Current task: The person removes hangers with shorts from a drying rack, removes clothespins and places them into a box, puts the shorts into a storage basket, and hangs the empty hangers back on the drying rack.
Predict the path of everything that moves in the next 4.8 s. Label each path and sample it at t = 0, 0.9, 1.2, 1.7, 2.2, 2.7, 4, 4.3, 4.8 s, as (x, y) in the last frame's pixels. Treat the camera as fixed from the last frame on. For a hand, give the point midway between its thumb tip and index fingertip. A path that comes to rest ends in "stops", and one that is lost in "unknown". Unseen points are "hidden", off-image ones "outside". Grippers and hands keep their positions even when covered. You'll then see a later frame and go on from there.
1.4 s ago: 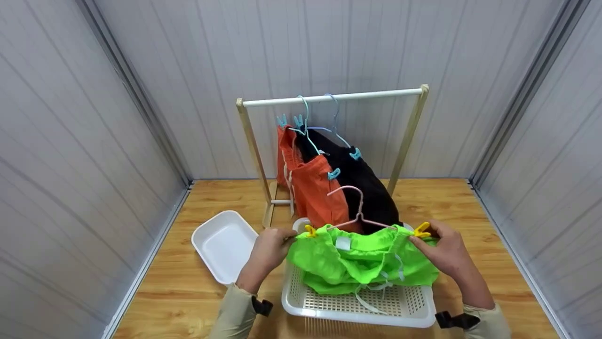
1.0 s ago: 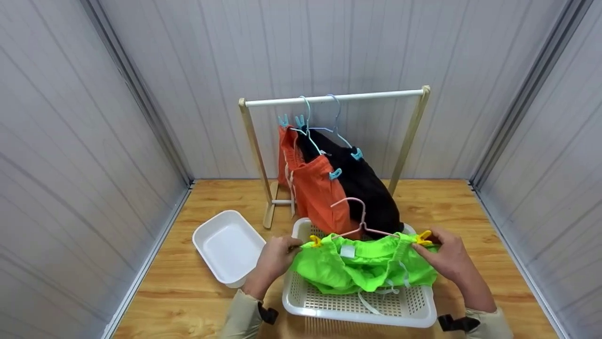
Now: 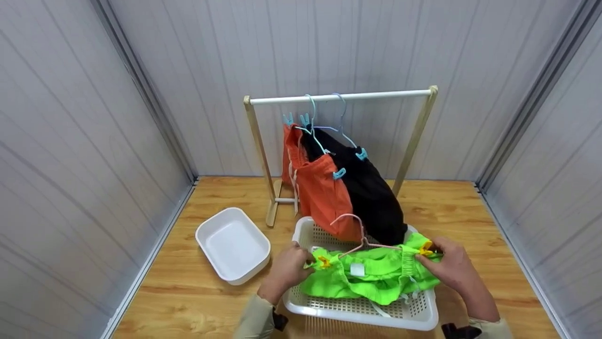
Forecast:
yellow clothespin: (323, 262) (322, 267) (319, 263) (298, 250) (254, 242) (238, 239) (227, 248) stops
left hand: (313, 266) (318, 262) (313, 257) (289, 245) (245, 237) (230, 235) (233, 231) (235, 242) (267, 267)
right hand: (418, 255) (418, 256) (417, 256) (417, 256) (416, 255) (416, 255) (422, 258) (431, 260) (441, 259)

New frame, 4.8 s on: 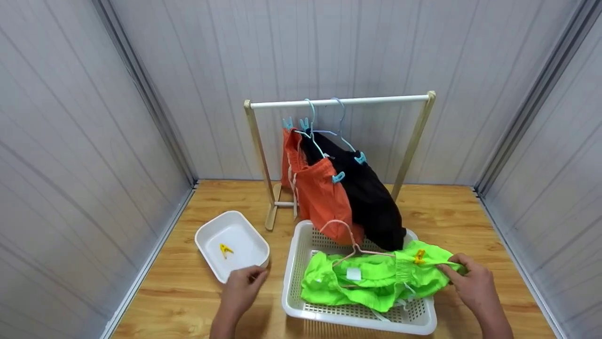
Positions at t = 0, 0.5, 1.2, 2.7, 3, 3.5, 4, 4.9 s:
neon green shorts: (376, 277) (387, 274) (393, 260) (375, 257) stops
pink wire hanger: (357, 253) (346, 252) (340, 244) (321, 262) (322, 255) stops
yellow clothespin: (420, 257) (404, 244) (376, 227) (339, 227) (323, 223) (273, 225) (240, 230) (241, 243)
left hand: (266, 270) (298, 280) (341, 257) (327, 222) (310, 220) (261, 222) (231, 224) (215, 216)
right hand: (440, 263) (441, 244) (414, 215) (371, 207) (373, 205) (374, 205) (375, 206) (381, 206)

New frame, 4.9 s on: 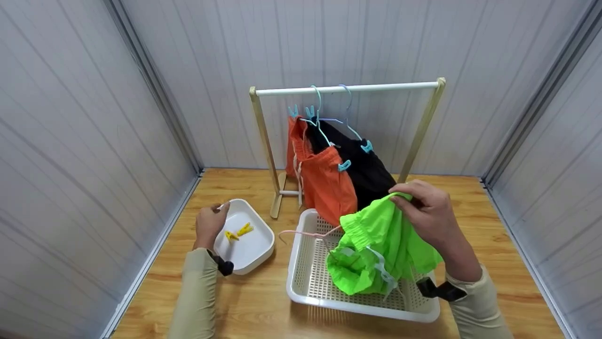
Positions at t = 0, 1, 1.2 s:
pink wire hanger: (327, 239) (338, 228) (341, 222)
left hand: (221, 203) (244, 213) (256, 214)
right hand: (388, 195) (424, 185) (439, 182)

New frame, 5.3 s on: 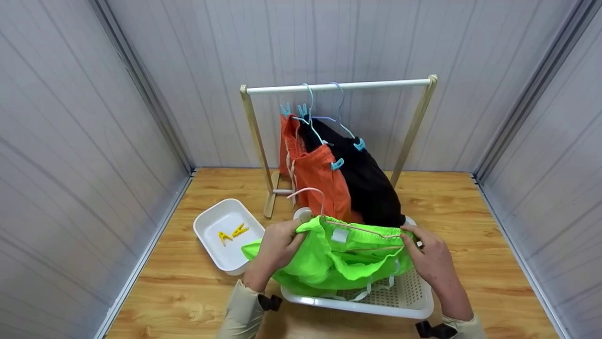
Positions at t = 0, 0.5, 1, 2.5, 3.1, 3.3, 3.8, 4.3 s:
neon green shorts: (334, 255) (334, 256) (332, 257) (351, 264) (350, 268) stops
pink wire hanger: (327, 226) (329, 226) (334, 226) (372, 219) (376, 223) stops
left hand: (301, 230) (302, 232) (305, 231) (345, 220) (313, 232) (305, 239) (300, 251) (301, 258)
right hand: (399, 230) (410, 231) (421, 235) (486, 217) (484, 217) (481, 217) (487, 216) (488, 216)

